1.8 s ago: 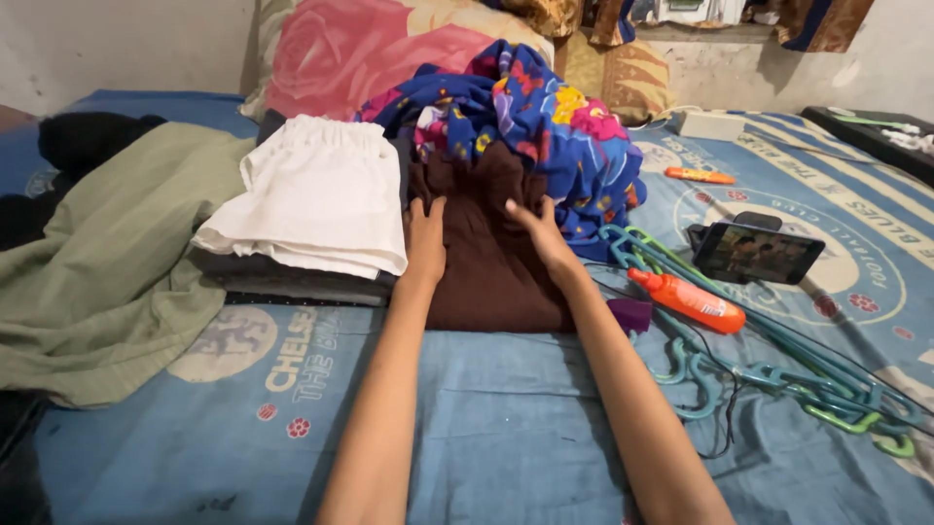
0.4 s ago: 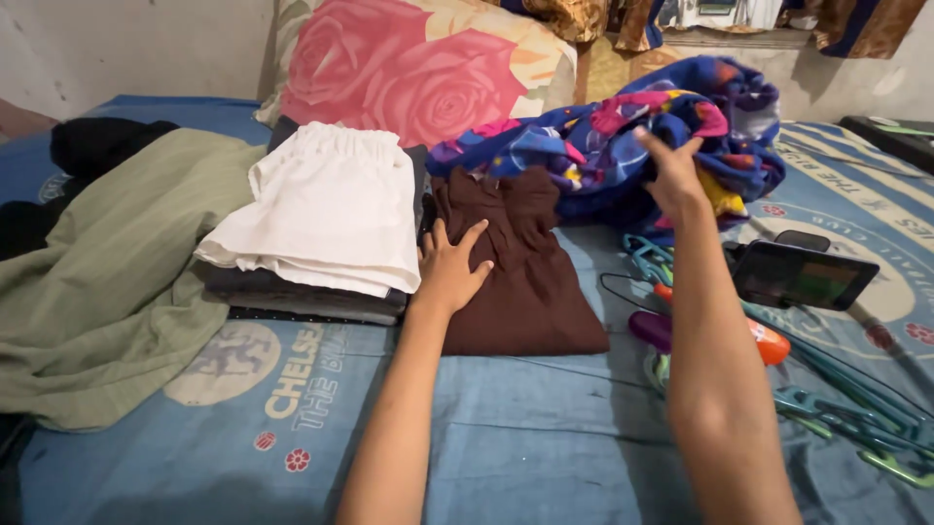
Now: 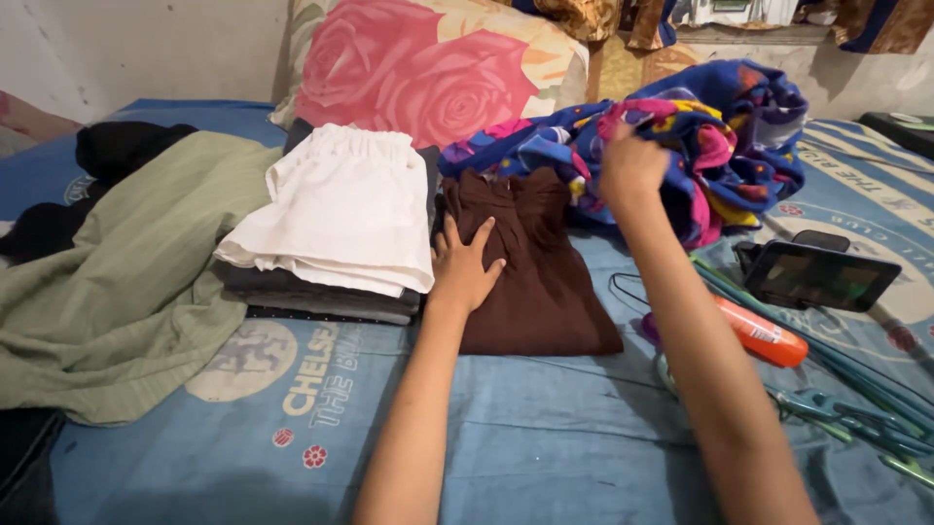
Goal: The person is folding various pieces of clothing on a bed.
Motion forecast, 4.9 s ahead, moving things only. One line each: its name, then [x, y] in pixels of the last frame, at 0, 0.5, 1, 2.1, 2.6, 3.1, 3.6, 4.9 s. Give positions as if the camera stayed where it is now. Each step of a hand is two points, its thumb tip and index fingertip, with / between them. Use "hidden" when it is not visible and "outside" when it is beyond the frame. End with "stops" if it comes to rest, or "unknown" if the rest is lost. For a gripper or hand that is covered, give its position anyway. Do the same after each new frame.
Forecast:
blue patterned blanket: [671, 146] [678, 147] [655, 157] [655, 157] [655, 157] [655, 157] [655, 157] [642, 153]
folded brown garment: [525, 270] [522, 269] [521, 270] [493, 273] [481, 256] [476, 266] [494, 269] [492, 260]
left hand: [503, 264]/[490, 216] [498, 264]/[487, 217] [491, 251]/[480, 221] [471, 335]/[502, 308] [469, 321]/[493, 295] [471, 323]/[494, 291] [472, 313]/[481, 273] [477, 318]/[478, 288]
right hand: [610, 174]/[615, 141] [603, 157]/[592, 149] [542, 215]/[540, 187] [539, 347]/[510, 303] [480, 268]/[489, 226] [465, 225]/[482, 199] [465, 216]/[477, 193] [570, 138]/[625, 117]

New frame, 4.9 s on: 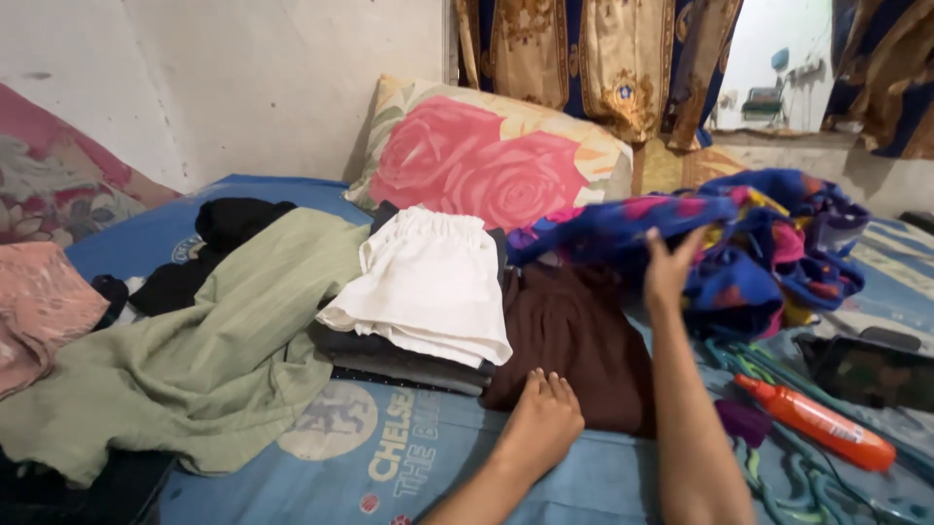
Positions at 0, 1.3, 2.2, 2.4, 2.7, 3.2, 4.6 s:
left hand: [560, 411]/[560, 378] [570, 419]/[582, 381] [544, 405]/[554, 367] [547, 409]/[557, 373] [546, 423]/[564, 386] [542, 398]/[554, 364] [377, 333]/[352, 294]
right hand: [648, 234]/[701, 216] [618, 278]/[601, 277] [577, 350]/[591, 340] [587, 436]/[580, 377] [633, 445]/[601, 384] [629, 424]/[600, 383] [555, 461]/[559, 403]

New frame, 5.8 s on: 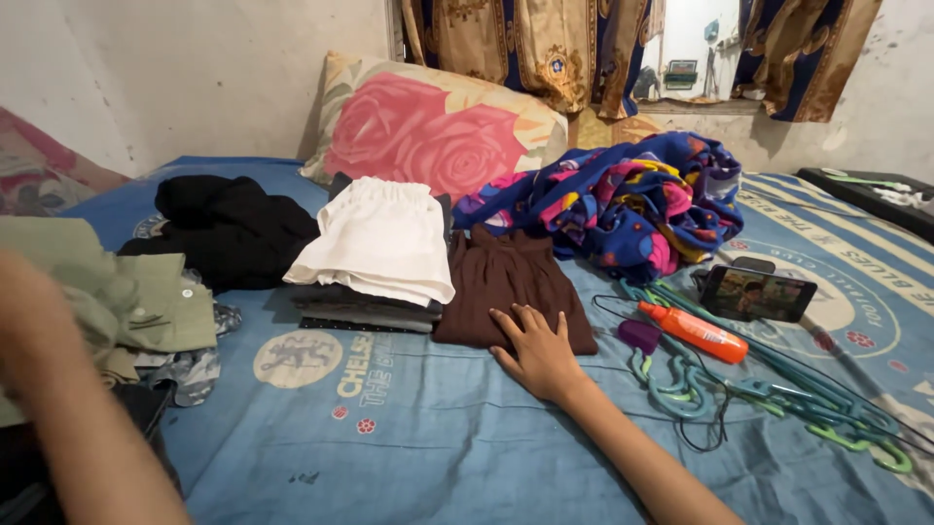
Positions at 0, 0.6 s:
left hand: [13, 212]/[16, 238] [222, 300]/[163, 278]

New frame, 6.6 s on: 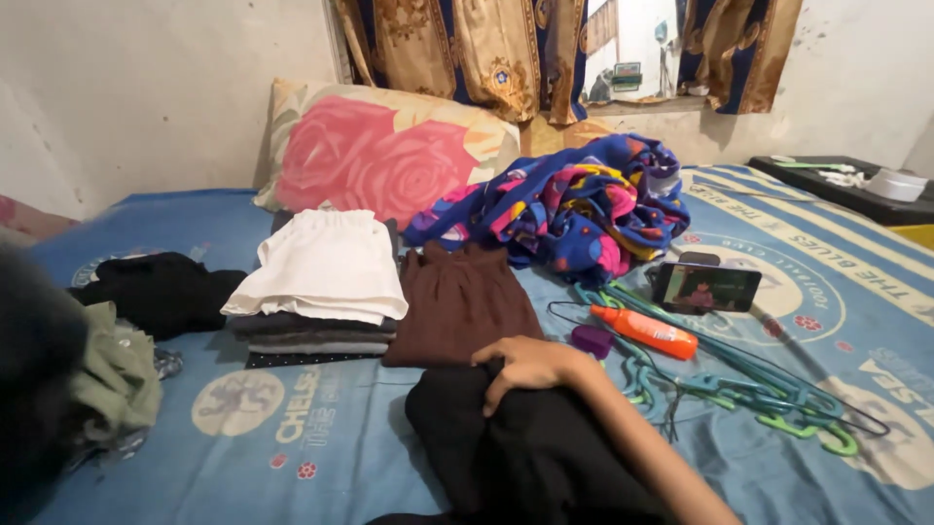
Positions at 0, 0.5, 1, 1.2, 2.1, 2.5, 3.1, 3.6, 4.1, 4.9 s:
stack of folded clothes topped with white shorts: [321, 280] [321, 280] [321, 280] [321, 280] [321, 280] [321, 280] [337, 273] [344, 271] [328, 273] [300, 277]
black garment: [525, 452] [539, 452] [541, 435] [539, 438] [525, 465] [535, 401] stops
dark grey jeans: hidden hidden [167, 287] [156, 272] [145, 287] stops
right hand: [491, 413]/[478, 369] [511, 416]/[498, 383] [520, 418]/[508, 392] [516, 417]/[504, 393] [495, 424]/[486, 382] [415, 300]/[445, 320] [366, 271]/[394, 271] [365, 252]/[394, 266] [359, 250]/[365, 265] [354, 255]/[373, 283]

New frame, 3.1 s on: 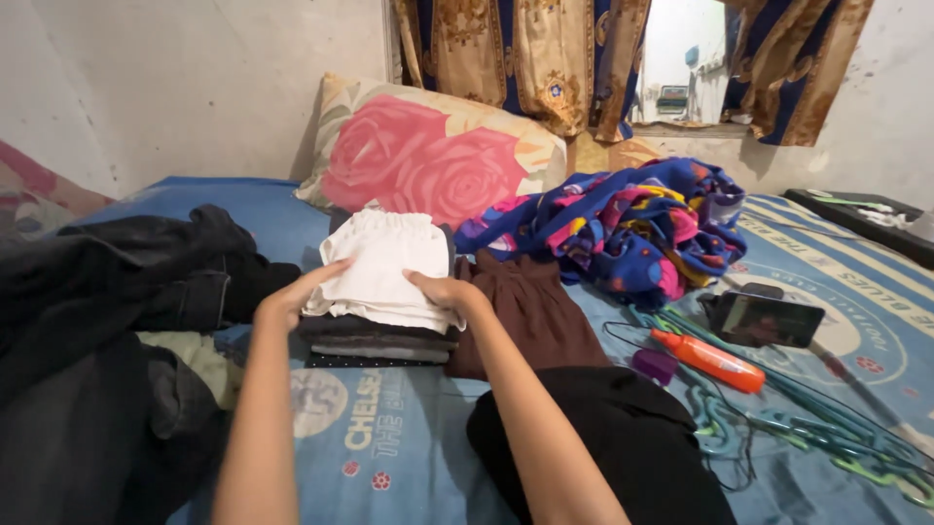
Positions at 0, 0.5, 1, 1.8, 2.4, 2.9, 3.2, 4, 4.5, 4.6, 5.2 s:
folded brown garment: [528, 314] [528, 314] [528, 314] [528, 314] [529, 323] [531, 319] [527, 302] [514, 302] [516, 309] [520, 314] [555, 359]
stack of folded clothes topped with white shorts: [382, 281] [385, 279] [371, 280] [344, 281] [350, 288] stops
left hand: [343, 265]/[348, 274] [345, 274]/[341, 273] [332, 277]/[314, 259] [292, 273]/[271, 259] [495, 292]/[479, 276] [492, 302]/[499, 282] [474, 283]/[487, 260] [461, 284]/[451, 252] [479, 373]/[510, 333] [468, 368]/[504, 331] [448, 389]/[481, 350]
right hand: [407, 281]/[431, 282] [408, 261]/[431, 277] [406, 260]/[406, 275] [399, 264]/[411, 292] [549, 293]/[574, 279] [543, 296]/[557, 270] [538, 286]/[545, 259] [524, 303]/[547, 307] [539, 334]/[555, 336] [540, 336]/[553, 334] [599, 367]/[602, 368]

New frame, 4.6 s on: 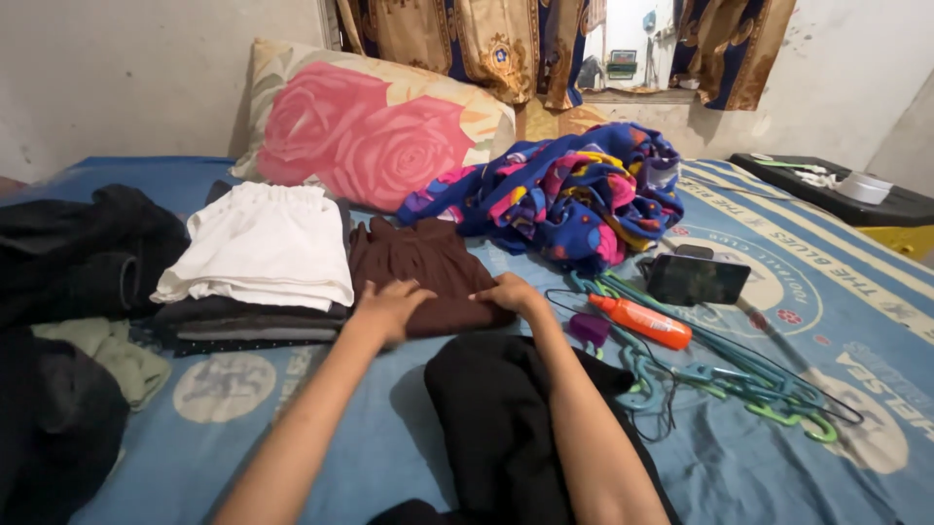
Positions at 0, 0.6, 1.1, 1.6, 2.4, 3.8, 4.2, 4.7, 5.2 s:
folded brown garment: [423, 274] [426, 318] stops
black garment: [511, 426] [511, 426] [520, 473] [527, 472] [437, 446] [513, 421] [468, 385] [481, 386] [480, 435]
left hand: [395, 335]/[432, 295] [371, 357]/[406, 315] [412, 367]/[425, 361] [419, 328]/[430, 308] [289, 349]/[297, 318] [443, 400]/[429, 324] [297, 394]/[304, 339] [311, 390]/[318, 332] [293, 365]/[306, 312]
right hand: [473, 299]/[489, 296] [521, 325]/[527, 327] [523, 405]/[530, 377] [522, 331]/[517, 324] [640, 258]/[645, 245] [580, 360]/[562, 332] [632, 293]/[621, 271] [695, 250]/[673, 247] [650, 282]/[654, 251]

